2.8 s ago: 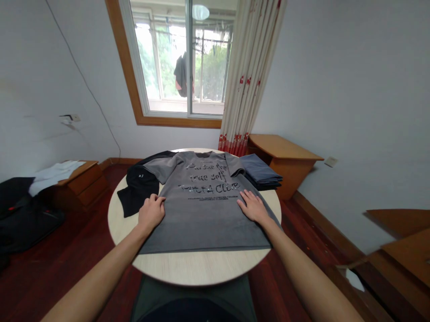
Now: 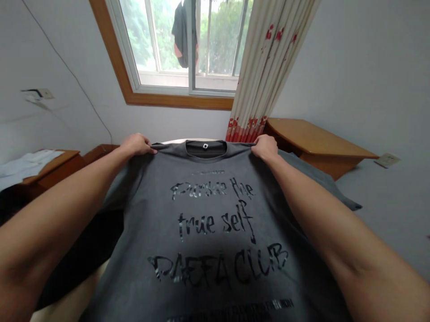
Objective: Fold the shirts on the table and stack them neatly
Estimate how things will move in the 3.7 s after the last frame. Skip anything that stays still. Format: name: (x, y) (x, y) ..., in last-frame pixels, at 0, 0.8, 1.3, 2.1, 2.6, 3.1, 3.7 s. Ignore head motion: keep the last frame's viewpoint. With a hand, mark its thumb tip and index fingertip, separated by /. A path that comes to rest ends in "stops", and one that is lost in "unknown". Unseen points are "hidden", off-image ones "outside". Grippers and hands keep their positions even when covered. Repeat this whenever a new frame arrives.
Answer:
gray printed T-shirt: (214, 250) (205, 226) (205, 226) (205, 226) (198, 226) (199, 223) (201, 224)
left hand: (158, 151)/(150, 149) (189, 172)/(187, 166) (169, 202)/(167, 189) (167, 238)/(166, 215) (112, 168)/(102, 179) (110, 146)/(103, 149) (166, 163)/(158, 160)
right hand: (253, 149)/(255, 146) (212, 173)/(214, 166) (235, 202)/(238, 192) (261, 230)/(263, 214) (231, 209)/(232, 205) (222, 217)/(222, 211) (223, 218)/(223, 212)

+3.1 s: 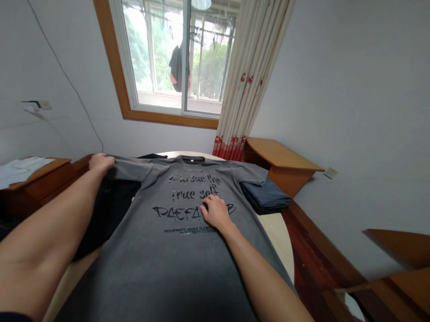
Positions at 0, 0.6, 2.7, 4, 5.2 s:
left hand: (119, 154)/(112, 156) (161, 168)/(154, 167) (158, 156)/(151, 159) (177, 171)/(173, 166) (185, 181)/(186, 179)
right hand: (201, 206)/(202, 204) (202, 207)/(202, 204) (181, 227)/(182, 229) (180, 231)/(181, 230) unknown

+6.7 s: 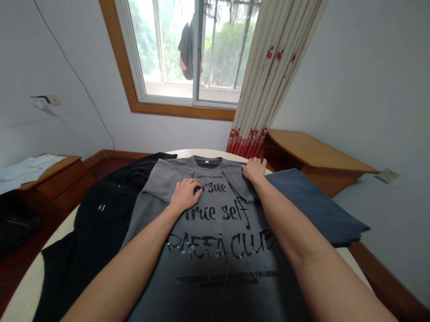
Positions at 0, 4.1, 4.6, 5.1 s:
gray printed T-shirt: (214, 243) (227, 238) (226, 239) (215, 229)
left hand: (201, 190)/(202, 188) (200, 174)/(195, 166) (193, 165)/(182, 158) (182, 155)/(177, 150)
right hand: (243, 165)/(250, 160) outside outside outside

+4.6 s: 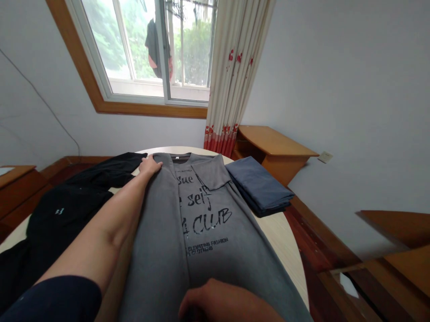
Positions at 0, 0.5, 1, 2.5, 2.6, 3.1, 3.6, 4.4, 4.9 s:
gray printed T-shirt: (198, 225) (187, 218) (178, 226) (171, 259) (170, 268) (172, 263) (173, 261) (161, 254) (152, 250)
left hand: (162, 162)/(152, 156) (150, 154)/(145, 149) (166, 303)/(174, 252) outside outside outside/(169, 308) (203, 320)/(206, 307) outside outside
right hand: outside (173, 303)/(157, 298) (163, 289)/(160, 284) outside outside (236, 239)/(243, 224) (240, 249)/(238, 249) (212, 178)/(209, 179) (181, 170)/(182, 163)

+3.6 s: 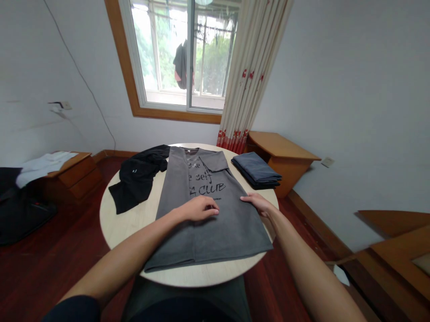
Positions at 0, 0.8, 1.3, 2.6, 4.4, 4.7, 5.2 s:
gray printed T-shirt: (203, 192) (195, 193) (190, 190) (193, 194) (197, 176) (195, 175) (197, 201)
left hand: (218, 213)/(219, 213) (213, 226)/(216, 224) (216, 239)/(216, 233) (213, 243)/(205, 243) (174, 158)/(173, 164) (174, 185)/(167, 178) (168, 202)/(167, 202)
right hand: (239, 199)/(239, 199) (224, 163)/(222, 164) (203, 156)/(203, 152) (193, 160)/(194, 157) (219, 163)/(218, 169) (216, 184)/(218, 178) (230, 206)/(226, 207)

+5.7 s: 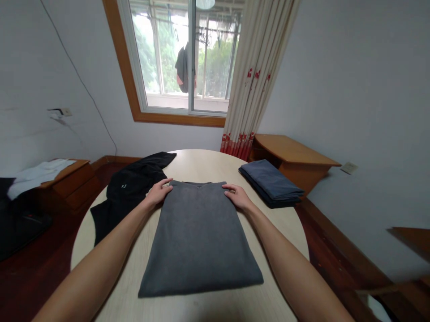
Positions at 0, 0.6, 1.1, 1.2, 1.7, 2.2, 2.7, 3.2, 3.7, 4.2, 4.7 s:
gray printed T-shirt: (200, 229) (198, 226) (199, 228) (198, 227) (198, 227) (199, 226) (201, 202) (200, 200) (202, 201) stops
left hand: (175, 186)/(173, 180) (170, 183)/(168, 174) (174, 186)/(176, 176) (190, 195)/(193, 186) (179, 194)/(175, 185) (171, 211)/(169, 195) (189, 191)/(188, 184) (196, 215)/(192, 200) (176, 203)/(170, 196) (163, 243)/(172, 205) (164, 221)/(179, 208)
right hand: (224, 193)/(221, 188) (227, 187)/(220, 181) (222, 191)/(220, 182) (206, 200)/(205, 187) (216, 195)/(221, 185) (226, 207)/(230, 204) (224, 186)/(226, 179) (210, 207)/(217, 195) (233, 201)/(236, 194) (237, 238)/(231, 208) (239, 216)/(230, 207)

